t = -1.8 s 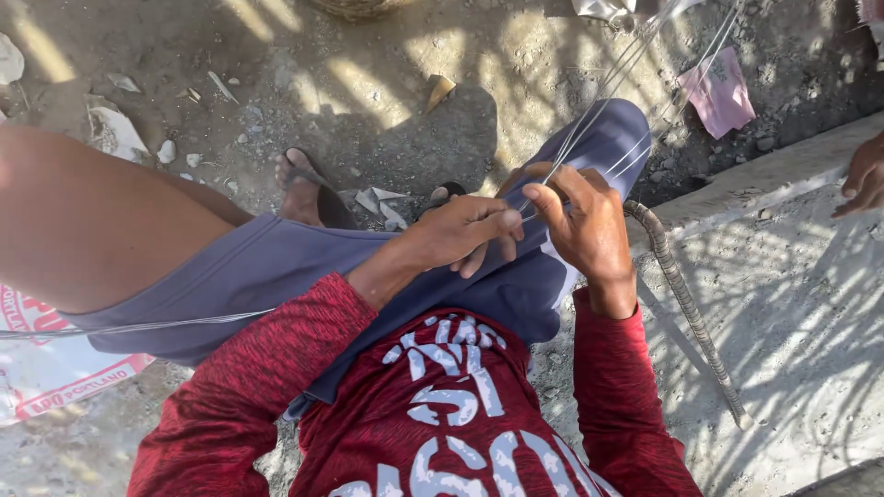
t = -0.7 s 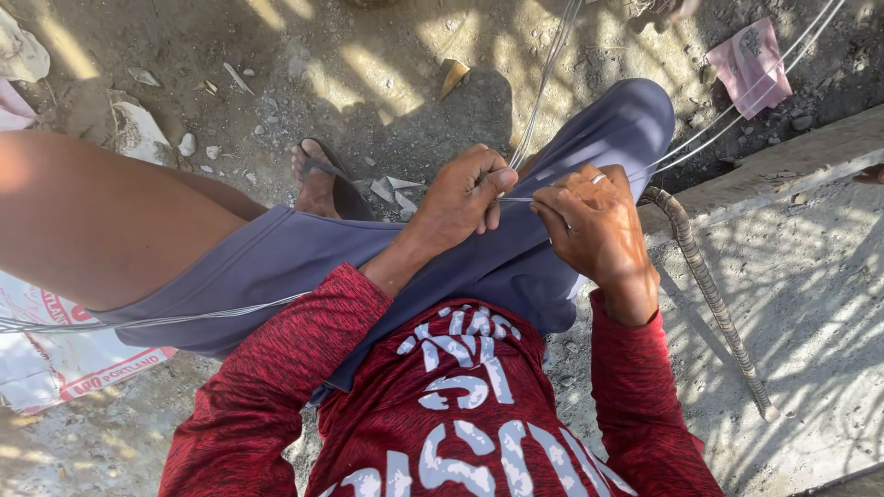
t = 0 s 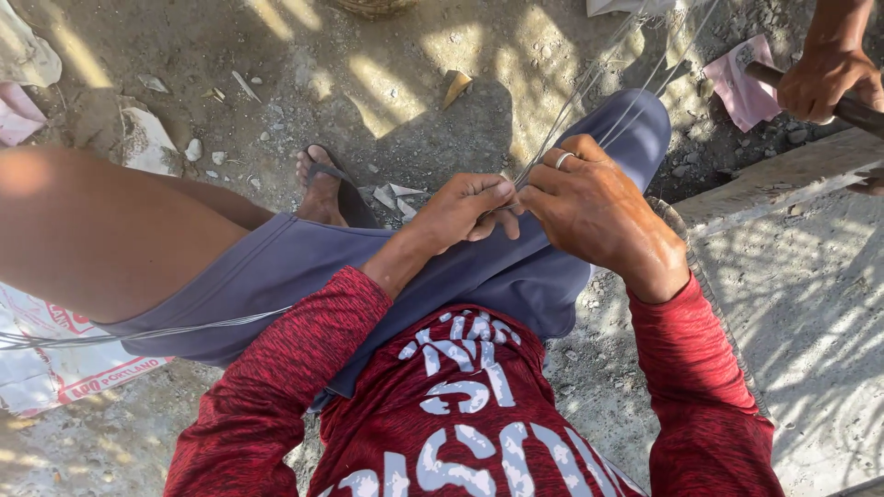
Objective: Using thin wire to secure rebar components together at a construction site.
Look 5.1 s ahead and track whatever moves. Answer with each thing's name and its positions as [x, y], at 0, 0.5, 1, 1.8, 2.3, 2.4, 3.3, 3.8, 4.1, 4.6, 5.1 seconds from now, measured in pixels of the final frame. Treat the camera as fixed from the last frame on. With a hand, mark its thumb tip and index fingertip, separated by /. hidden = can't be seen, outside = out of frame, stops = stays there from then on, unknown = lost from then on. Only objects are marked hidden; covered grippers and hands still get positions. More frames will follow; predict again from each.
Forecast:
bundle of thin silver wire: [512, 189] [512, 195] [512, 195] [509, 189] [510, 186] [502, 186] [500, 186] [522, 190] [511, 207] [505, 183] [515, 190]
left hand: [509, 187]/[518, 210] [511, 192]/[515, 221] [519, 203]/[508, 228] [514, 197]/[505, 205] [507, 194]/[499, 197] [503, 191]/[496, 194] [507, 189]/[506, 187] [530, 209]/[517, 207] [540, 240]/[527, 232] [520, 163]/[502, 179] [515, 170]/[509, 188]
right hand: [535, 207]/[533, 205] [539, 190]/[532, 182] [519, 184]/[529, 176] [535, 163]/[531, 146] [523, 168]/[527, 164] [523, 173]/[523, 166] [513, 169]/[517, 164] [522, 172]/[525, 169] [511, 166]/[514, 167] [535, 167]/[538, 161] [548, 178]/[544, 172]

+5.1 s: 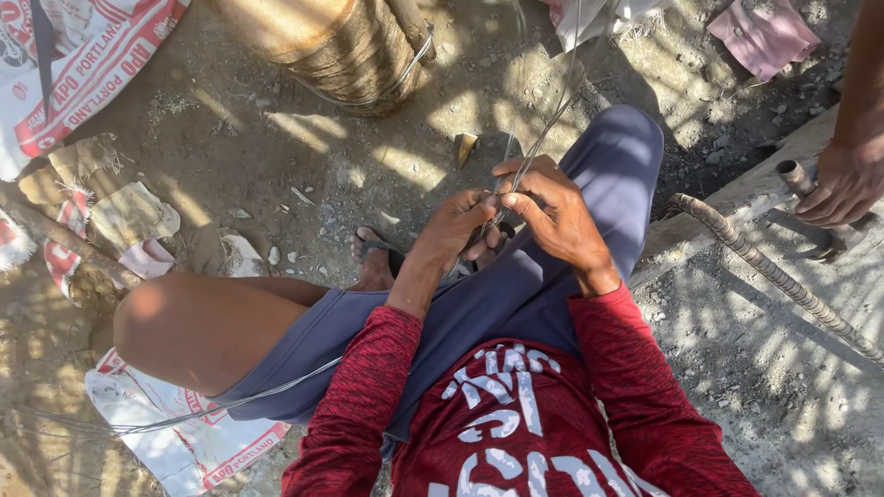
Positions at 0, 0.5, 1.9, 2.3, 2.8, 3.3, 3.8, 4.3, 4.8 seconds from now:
bundle of thin silver wire: [495, 213] [485, 217] [510, 209] [515, 214] [518, 213] [505, 212] [502, 212] [522, 223] [519, 221]
left hand: [494, 195]/[498, 212] [471, 184]/[489, 208] [516, 214]/[505, 240] [521, 219]/[508, 244] [520, 221]/[508, 243] [509, 213]/[515, 230] [509, 214]/[518, 232] [534, 230]/[529, 250] [522, 223]/[519, 249]
right hand: [507, 193]/[508, 189] [494, 183]/[504, 174] [528, 189]/[520, 179] [513, 189]/[508, 161] [511, 178]/[533, 153] [507, 183]/[516, 180] [620, 118]/[606, 120] [565, 126]/[557, 123] [618, 122]/[572, 104]

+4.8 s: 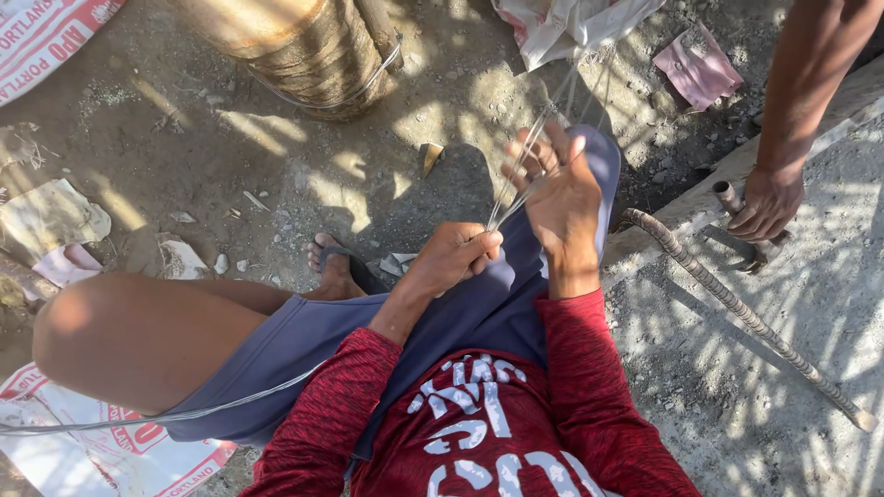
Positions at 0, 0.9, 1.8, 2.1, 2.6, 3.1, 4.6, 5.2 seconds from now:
bundle of thin silver wire: [492, 229] [488, 223] [494, 226] [499, 226] [474, 203] [484, 217] [509, 227] [538, 264]
left hand: [495, 232]/[490, 257] [478, 232]/[485, 234] [492, 231]/[491, 252] [496, 234]/[499, 243] [473, 207]/[475, 213] [484, 224]/[484, 238] [508, 229]/[493, 246] [530, 269]/[502, 284]
right hand: [589, 140]/[546, 120] [547, 174]/[525, 174] [572, 161]/[551, 170] [566, 170]/[551, 173] [544, 181]/[525, 180] [523, 214]/[523, 198] [592, 193]/[582, 188] [612, 228]/[582, 203]

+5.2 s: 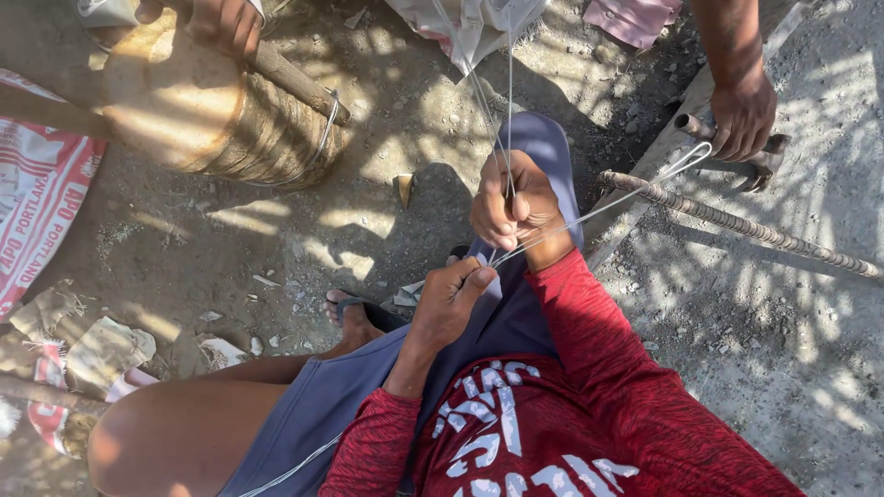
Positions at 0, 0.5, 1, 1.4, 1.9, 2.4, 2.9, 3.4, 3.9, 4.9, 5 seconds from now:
bundle of thin silver wire: [490, 265] [482, 254] [476, 243] [467, 239] [478, 251] [479, 252] [472, 251] [485, 267] [458, 238] [480, 233] [474, 229]
left hand: [492, 270]/[477, 291] [486, 259]/[465, 285] [478, 246]/[475, 249] [468, 242]/[470, 247] [485, 258]/[479, 260] [486, 259]/[485, 266] [475, 255]/[477, 280] [488, 268]/[485, 291] [463, 242]/[463, 264] [480, 238]/[479, 249] [468, 232]/[471, 242]
right hand: [535, 210]/[497, 198] [496, 165]/[490, 160] [478, 166]/[467, 171] [510, 217]/[495, 212] [465, 212]/[470, 212] [505, 176]/[496, 165] [491, 202]/[490, 208] [486, 166]/[455, 172] [541, 203]/[524, 206] [477, 184]/[483, 169] [491, 186]/[502, 160]

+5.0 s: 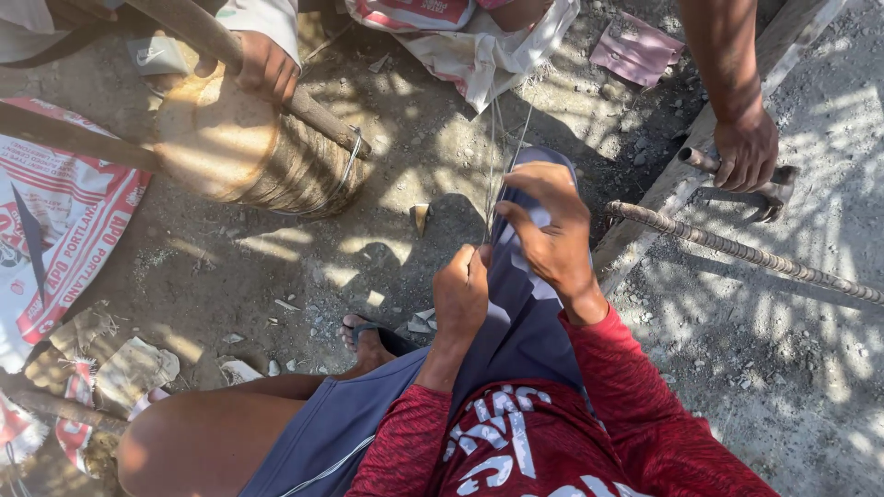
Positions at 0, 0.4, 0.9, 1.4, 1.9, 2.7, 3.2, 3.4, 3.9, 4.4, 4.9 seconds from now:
bundle of thin silver wire: [486, 246] [491, 240] [493, 239] [504, 253] [529, 274] [497, 244] [496, 240] [505, 250] [509, 266] [509, 265] [499, 258]
left hand: [482, 249]/[484, 258] [493, 244]/[493, 263] [488, 250]/[485, 259] [503, 257]/[494, 280] [526, 275]/[526, 303] [498, 250]/[498, 270] [499, 243]/[506, 250] [511, 259]/[515, 276] [509, 272]/[513, 294] [510, 273]/[512, 297] [503, 265]/[506, 286]
right hand: [501, 204]/[512, 180] [503, 221]/[495, 200] [493, 196]/[501, 202] [545, 193]/[515, 191] [568, 248]/[539, 235] [489, 207]/[542, 144] [492, 219]/[511, 213] [529, 221]/[515, 203] [536, 157]/[517, 182] [555, 236]/[542, 194] [532, 210]/[529, 192]

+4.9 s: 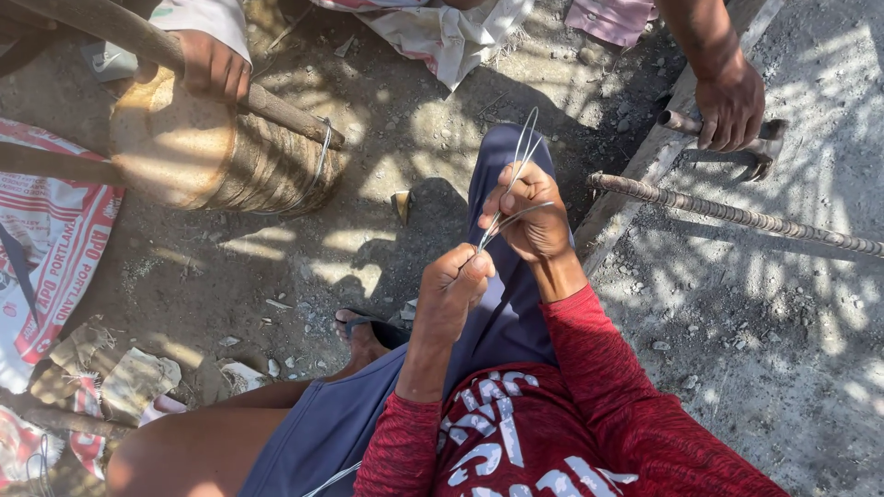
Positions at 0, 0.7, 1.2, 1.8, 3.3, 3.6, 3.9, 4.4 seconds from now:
bundle of thin silver wire: [479, 248] [482, 234] [483, 227] [485, 229] [487, 231] [497, 227] [501, 227] [494, 215]
left hand: [482, 256]/[489, 277] [482, 235]/[489, 259] [483, 231]/[492, 250] [487, 235]/[489, 232] [486, 240]/[491, 245] [493, 229]/[505, 249] [493, 226]/[504, 252] [493, 220]/[500, 249]
right hand: [508, 197]/[504, 178] [503, 207]/[511, 198] [504, 226]/[507, 206] [500, 199]/[512, 200] [499, 194]/[515, 197] [522, 201]/[521, 195] [535, 201]/[520, 201] [508, 208]/[510, 206]

